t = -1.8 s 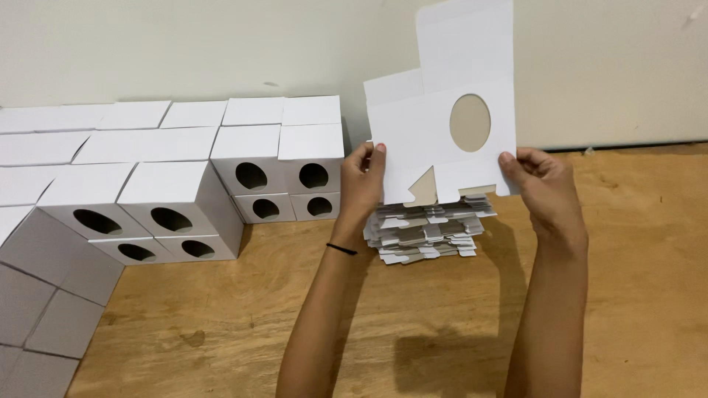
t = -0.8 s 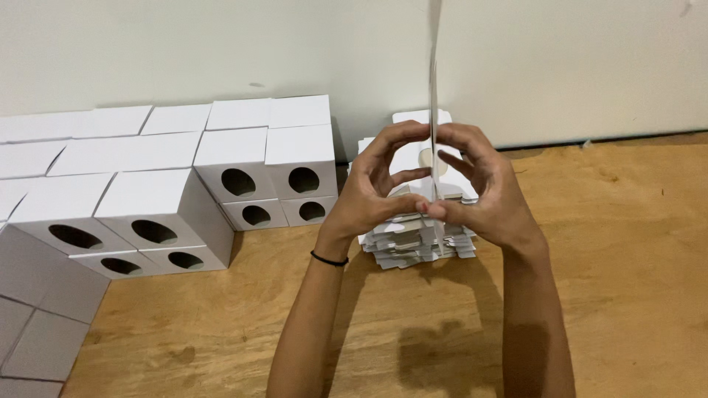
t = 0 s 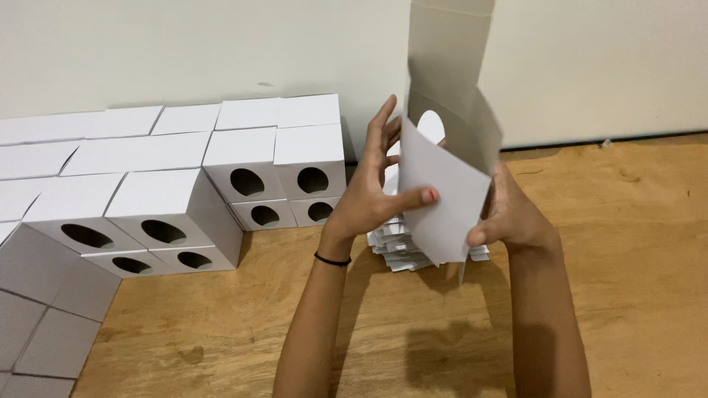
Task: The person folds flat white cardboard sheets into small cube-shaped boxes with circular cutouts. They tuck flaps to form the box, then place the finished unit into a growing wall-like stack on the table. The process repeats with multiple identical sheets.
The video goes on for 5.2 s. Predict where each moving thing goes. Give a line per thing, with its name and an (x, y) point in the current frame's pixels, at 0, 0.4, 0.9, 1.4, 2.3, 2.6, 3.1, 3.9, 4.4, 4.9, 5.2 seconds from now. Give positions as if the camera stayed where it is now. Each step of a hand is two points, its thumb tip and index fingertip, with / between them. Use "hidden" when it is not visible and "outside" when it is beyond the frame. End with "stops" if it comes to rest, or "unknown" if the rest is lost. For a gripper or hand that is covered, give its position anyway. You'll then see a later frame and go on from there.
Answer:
white cardboard box with circular cutout: (448, 166) (440, 151) (435, 159) (411, 171) (471, 125) (499, 105) (475, 108) (463, 109) (463, 110) (470, 101) (477, 101)
left hand: (436, 198)/(393, 104) (367, 144)/(370, 161) (434, 157)/(356, 107) (395, 139)/(421, 145) (407, 179)/(413, 120) (451, 164)/(409, 115) (413, 154)/(395, 125) (437, 164)/(404, 137) (417, 149)/(404, 196) (422, 162)/(415, 201) (422, 157)/(415, 201)
right hand: (474, 244)/(439, 151) (440, 154)/(474, 143) (470, 137)/(447, 163) (456, 254)/(446, 149) (514, 122)/(538, 125) (505, 149)/(487, 149) (481, 153)/(487, 183) (451, 170)/(464, 163) (479, 163)/(466, 143) (486, 147)/(481, 183) (490, 157)/(459, 176)

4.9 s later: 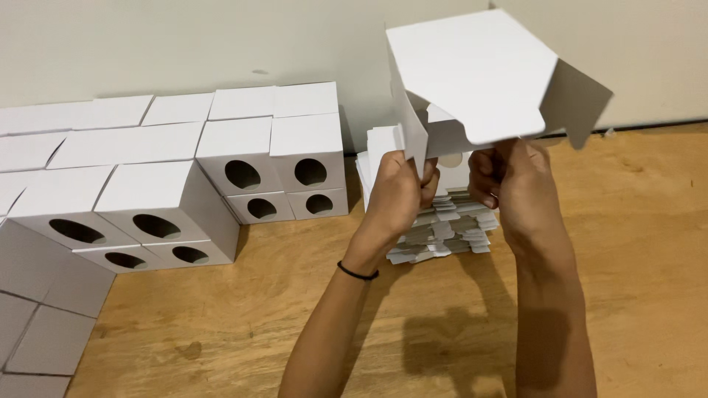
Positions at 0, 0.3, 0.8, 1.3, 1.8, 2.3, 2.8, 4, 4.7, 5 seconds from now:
white cardboard box with circular cutout: (476, 86) (483, 86) (483, 82) (464, 120) (452, 118) (463, 162) (468, 168) (492, 189) (489, 189) (485, 186)
left hand: (424, 151)/(417, 192) (424, 146)/(417, 192) (466, 150)/(437, 202) (443, 195)/(421, 97) (467, 190)/(383, 99) (471, 204)/(425, 110) (477, 210)/(427, 109) (503, 259)/(497, 151) (499, 258)/(489, 146) (493, 257)/(470, 138)
right hand: (492, 135)/(486, 173) (495, 146)/(462, 165) (517, 142)/(527, 174) (519, 133)/(504, 187) (497, 135)/(507, 173) (521, 139)/(541, 92) (503, 151)/(549, 83) (534, 155)/(505, 157) (544, 161)/(574, 218) (541, 168)/(576, 220)

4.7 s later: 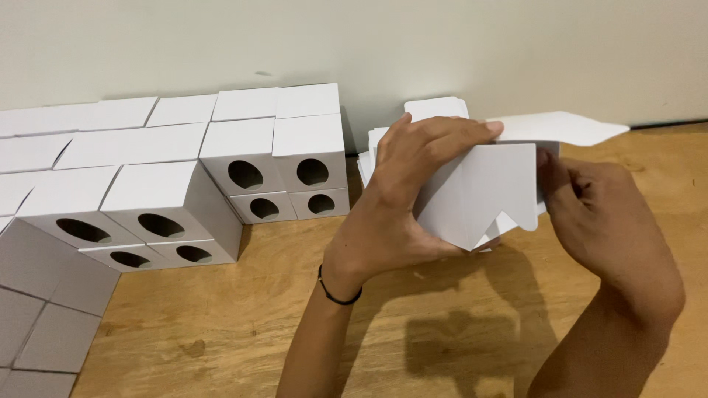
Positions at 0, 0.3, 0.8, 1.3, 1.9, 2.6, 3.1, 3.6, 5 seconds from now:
white cardboard box with circular cutout: (489, 186) (485, 182) (508, 179) (508, 166) (496, 171) (498, 194) (506, 194) (505, 198) (542, 172)
left hand: (500, 252)/(489, 142) (493, 252)/(470, 134) (490, 268)/(452, 114) (482, 201)/(417, 79) (432, 182)/(413, 87) (467, 221)/(484, 174) (462, 170)/(448, 121) (445, 170)/(443, 125) (467, 171)/(400, 215)
right hand: (544, 158)/(574, 214) (541, 165)/(576, 215) (590, 205)/(574, 87) (499, 190)/(588, 77) (539, 217)/(576, 80) (557, 182)/(595, 84) (535, 200)/(558, 132) (529, 215)/(539, 155) (615, 181)/(697, 97)

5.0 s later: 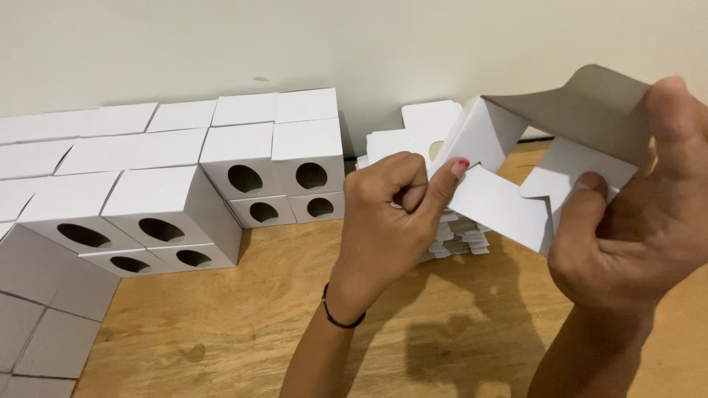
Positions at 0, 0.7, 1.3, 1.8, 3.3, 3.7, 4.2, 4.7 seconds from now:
white cardboard box with circular cutout: (531, 171) (528, 138) (501, 133) (452, 137) (482, 153) (474, 155) (476, 149) (437, 128)
left hand: (458, 171)/(394, 215) (476, 186)/(422, 156) (458, 166)/(397, 127) (428, 154)/(404, 113) (438, 160)/(429, 116) (465, 188)/(420, 124) (498, 200)/(452, 128) (456, 167)/(391, 109)
right hand: (602, 180)/(675, 98) (603, 175)/(698, 96) (549, 172)/(663, 85) (474, 183)/(495, 125) (487, 193)/(525, 107) (489, 176)/(522, 94) (535, 145)/(559, 83) (486, 167)/(526, 87)

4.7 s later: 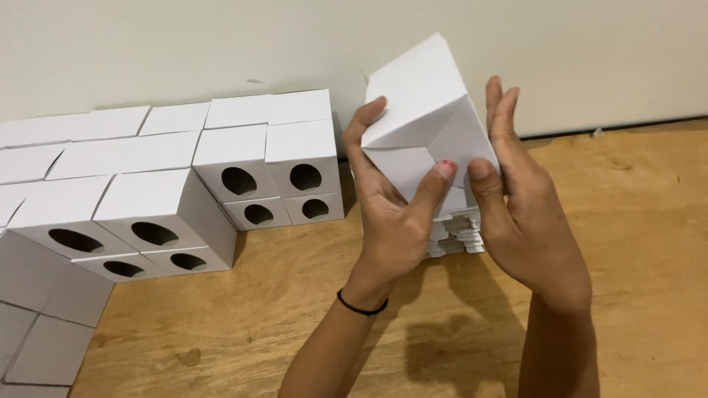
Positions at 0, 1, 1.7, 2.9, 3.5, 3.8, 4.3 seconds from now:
white cardboard box with circular cutout: (429, 130) (532, 176) (439, 186) (441, 239) (443, 242) (445, 248) (437, 230)
left hand: (448, 168)/(383, 112) (433, 215)/(359, 95) (450, 228)/(386, 86) (417, 302)/(437, 135) (427, 297)/(462, 159) (427, 306)/(468, 167) (413, 298)/(441, 161)
right hand: (477, 169)/(516, 89) (566, 221)/(567, 135) (489, 193)/(482, 191) (505, 175)/(513, 136) (488, 218)/(500, 210) (493, 220)/(505, 217) (498, 214)/(514, 218)

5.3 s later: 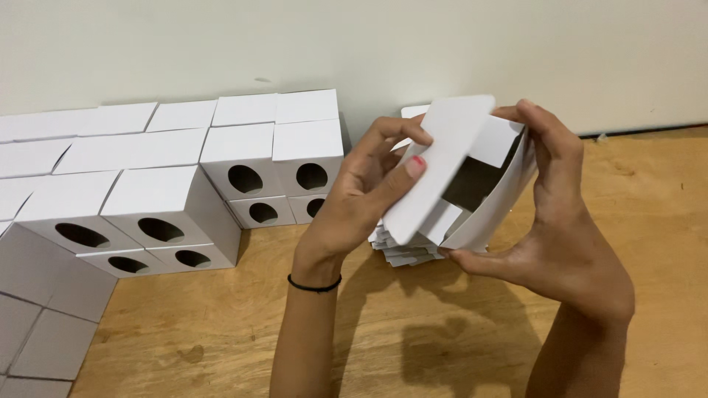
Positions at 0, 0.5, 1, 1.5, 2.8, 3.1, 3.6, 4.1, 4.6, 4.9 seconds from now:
white cardboard box with circular cutout: (459, 182) (456, 147) (458, 227) (473, 229) (478, 204) (470, 204) (472, 199) (460, 190) (465, 187) (472, 187)
left hand: (422, 168)/(427, 150) (364, 159)/(403, 106) (440, 172)/(455, 174) (440, 247)/(449, 147) (457, 214)/(439, 154) (457, 201)/(446, 156) (433, 178)/(442, 154) (444, 168)/(431, 150) (416, 166)/(420, 144) (443, 173)/(418, 127)
right hand: (448, 259)/(527, 112) (416, 230)/(553, 95) (494, 195)/(500, 173) (518, 182)/(517, 167) (523, 196)/(509, 133) (490, 176)/(496, 154) (501, 173)/(494, 147) (511, 155)/(498, 131) (564, 171)/(517, 92) (506, 193)/(510, 135)

